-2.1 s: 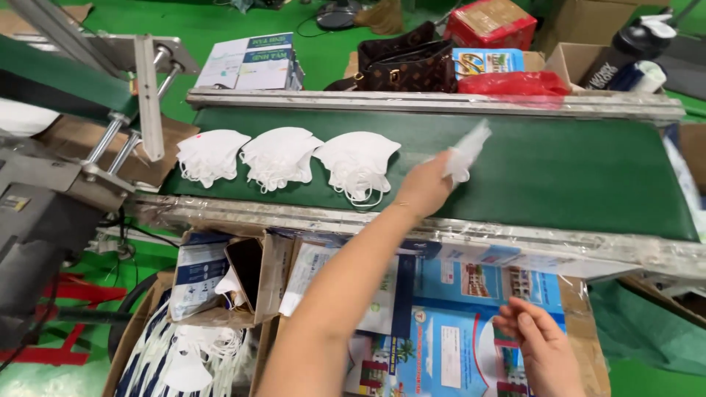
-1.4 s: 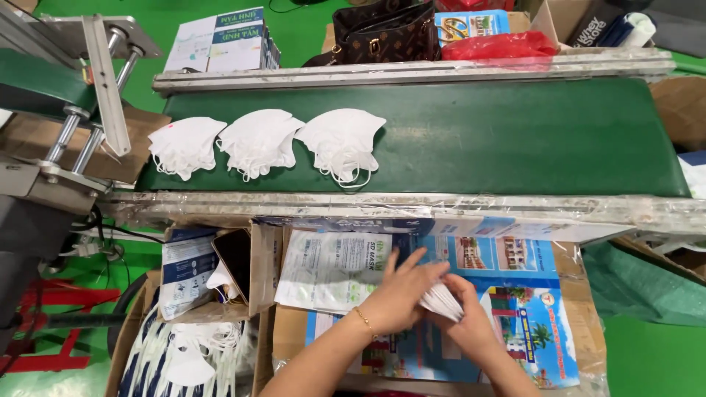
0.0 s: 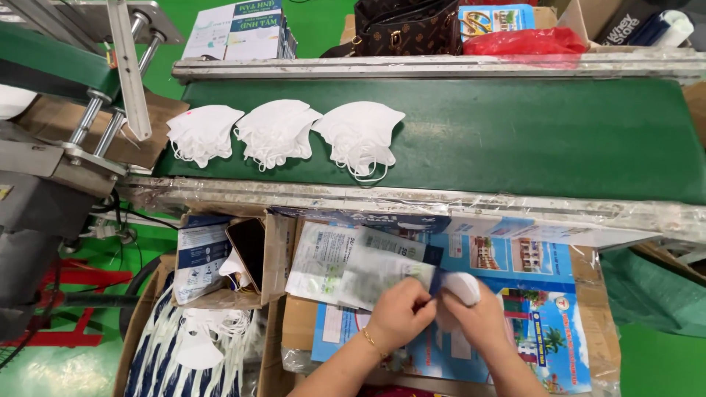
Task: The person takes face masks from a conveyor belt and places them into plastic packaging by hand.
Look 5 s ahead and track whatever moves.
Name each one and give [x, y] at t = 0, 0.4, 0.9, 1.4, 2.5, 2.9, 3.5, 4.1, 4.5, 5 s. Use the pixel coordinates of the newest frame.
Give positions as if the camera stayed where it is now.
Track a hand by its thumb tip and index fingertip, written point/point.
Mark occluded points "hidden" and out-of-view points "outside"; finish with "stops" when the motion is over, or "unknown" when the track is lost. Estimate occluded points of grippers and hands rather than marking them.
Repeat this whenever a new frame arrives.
stack of white face masks: [359, 135] [359, 135] [359, 135] [359, 133] [459, 295] [488, 300] [474, 293] [459, 297] hidden hidden
white and navy plastic mask pouch: [384, 278] [427, 337] [427, 343] [594, 170] [701, 135] hidden hidden hidden hidden hidden
white and navy plastic mask pouch: [384, 247] [384, 247] [384, 247] [384, 247] [384, 247] [383, 272] [383, 268] [399, 281] [401, 342] [380, 349]
left hand: [431, 303]/[422, 302] [438, 302]/[437, 299] [439, 308]/[436, 301] [391, 165]/[372, 116] [442, 308]/[457, 269] [428, 287]/[432, 260] [419, 273]/[413, 271] [437, 309]/[431, 302] [434, 318]/[431, 313] [409, 323]/[405, 312]
right hand: [445, 297]/[447, 291] [440, 328]/[436, 323] [445, 313]/[444, 308] [546, 279]/[534, 263] [444, 316]/[465, 278] [508, 304]/[500, 296] [492, 318]/[484, 298] [454, 306]/[454, 303] [440, 342]/[431, 329] [431, 331]/[434, 298]

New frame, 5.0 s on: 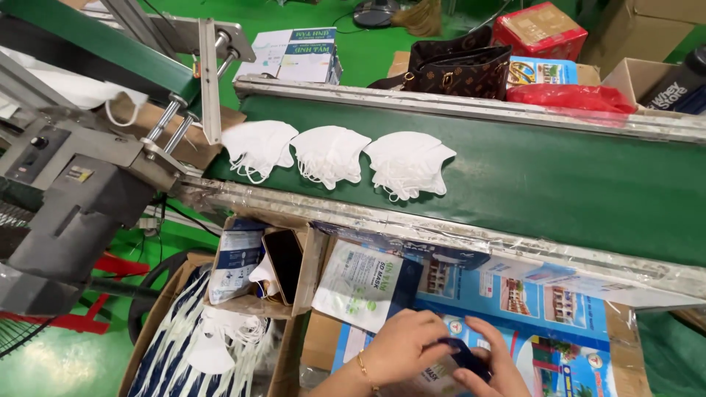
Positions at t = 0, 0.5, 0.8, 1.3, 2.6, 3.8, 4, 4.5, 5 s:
stack of white face masks: [408, 163] [408, 163] [402, 162] [459, 274] [463, 326] [470, 308] [464, 323] [461, 325] [448, 321]
white and navy plastic mask pouch: [443, 369] [422, 319] [596, 236] [671, 223] stops
left hand: [449, 352]/[445, 341] [418, 299]/[413, 280] [432, 200]/[415, 149] [430, 285]/[442, 258] [402, 309]/[395, 298] [401, 294]/[397, 279] [401, 294]/[397, 279] [402, 295]/[397, 280] [401, 290]/[394, 289]
right hand: [460, 366]/[467, 333] [501, 331]/[497, 329] [512, 321]/[500, 318] [494, 302]/[492, 285] [481, 337]/[481, 316] [467, 348]/[459, 322] [458, 357]/[441, 340] [457, 361]/[439, 342] [464, 344]/[462, 313]

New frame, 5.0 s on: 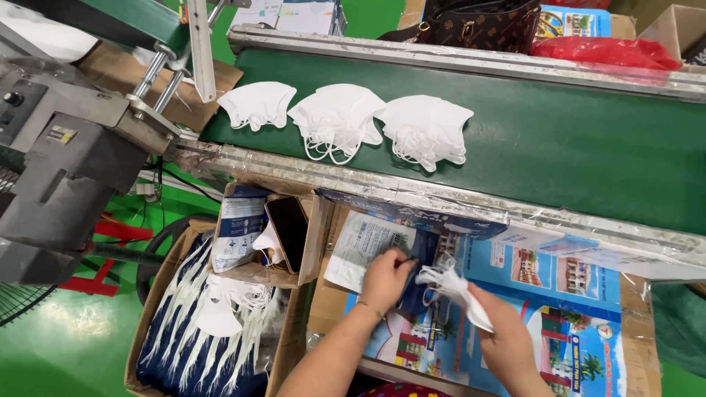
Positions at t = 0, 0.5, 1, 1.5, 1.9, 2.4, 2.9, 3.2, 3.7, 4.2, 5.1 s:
stack of white face masks: [461, 294] [438, 305] [460, 304] [457, 339] hidden hidden hidden hidden hidden hidden hidden
stack of white face masks: [426, 130] [426, 130] [426, 130] [426, 130] [426, 130] [426, 130] [428, 133] [460, 133] [471, 294] [464, 317] [475, 304]
white and navy plastic mask pouch: [377, 254] [398, 261] [448, 306] [428, 355] [383, 383] outside [681, 206] outside stops
left hand: [412, 262]/[404, 260] [431, 299]/[418, 290] [437, 298]/[430, 281] [449, 325]/[442, 318] [431, 299]/[425, 292] [439, 333]/[435, 322] [458, 170]/[428, 116] [445, 149]/[444, 131] [454, 317]/[451, 247] [440, 286]/[452, 283] [426, 289]/[438, 277]
right hand: [477, 316]/[476, 286] [442, 314]/[451, 290] [448, 317]/[445, 307] [450, 347]/[444, 338] [452, 336]/[450, 318] [456, 330]/[449, 313] [520, 302]/[504, 289] [530, 315]/[518, 297] [490, 314]/[497, 288] [481, 306]/[469, 298] [497, 299]/[484, 290]

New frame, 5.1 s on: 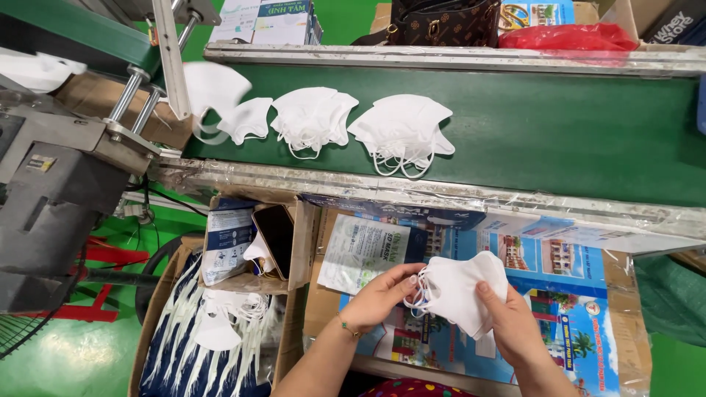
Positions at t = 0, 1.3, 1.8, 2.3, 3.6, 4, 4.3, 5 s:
stack of white face masks: [461, 291] [487, 272] [435, 305] [428, 311] [464, 286] [458, 294] [438, 309] [451, 283]
white and navy plastic mask pouch: [370, 256] [370, 256] [370, 256] [370, 256] [361, 256] [361, 258] [362, 258] [366, 272]
left hand: [413, 281]/[425, 269] [405, 276]/[409, 260] [411, 276]/[418, 271] [386, 261]/[402, 263] [410, 277]/[407, 257] [409, 266]/[405, 253] [414, 273]/[406, 271] [422, 290]/[415, 289]
right hand: [483, 284]/[472, 277] [491, 292]/[492, 270] [445, 341]/[416, 324] [441, 346]/[415, 332] [480, 318]/[479, 289] [472, 317]/[475, 283] [454, 304]/[450, 290] [462, 301]/[456, 287]

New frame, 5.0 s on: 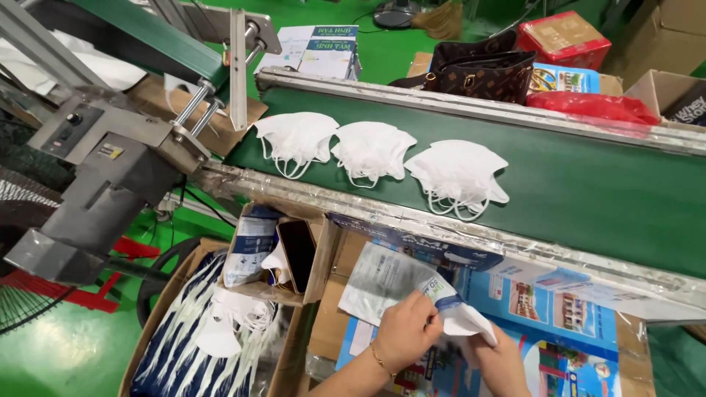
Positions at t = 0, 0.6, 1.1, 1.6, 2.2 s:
stack of white face masks: [463, 320] [462, 340] [469, 337] hidden hidden
white and navy plastic mask pouch: [410, 285] [406, 312] [419, 330] [427, 332] [444, 360]
left hand: [439, 320]/[432, 318] [443, 328]/[446, 308] [444, 315]/[442, 300] [460, 333]/[458, 330] [452, 365]/[449, 356]
right hand: [473, 340]/[466, 326] [459, 346]/[453, 338] [460, 357]/[456, 340] unknown

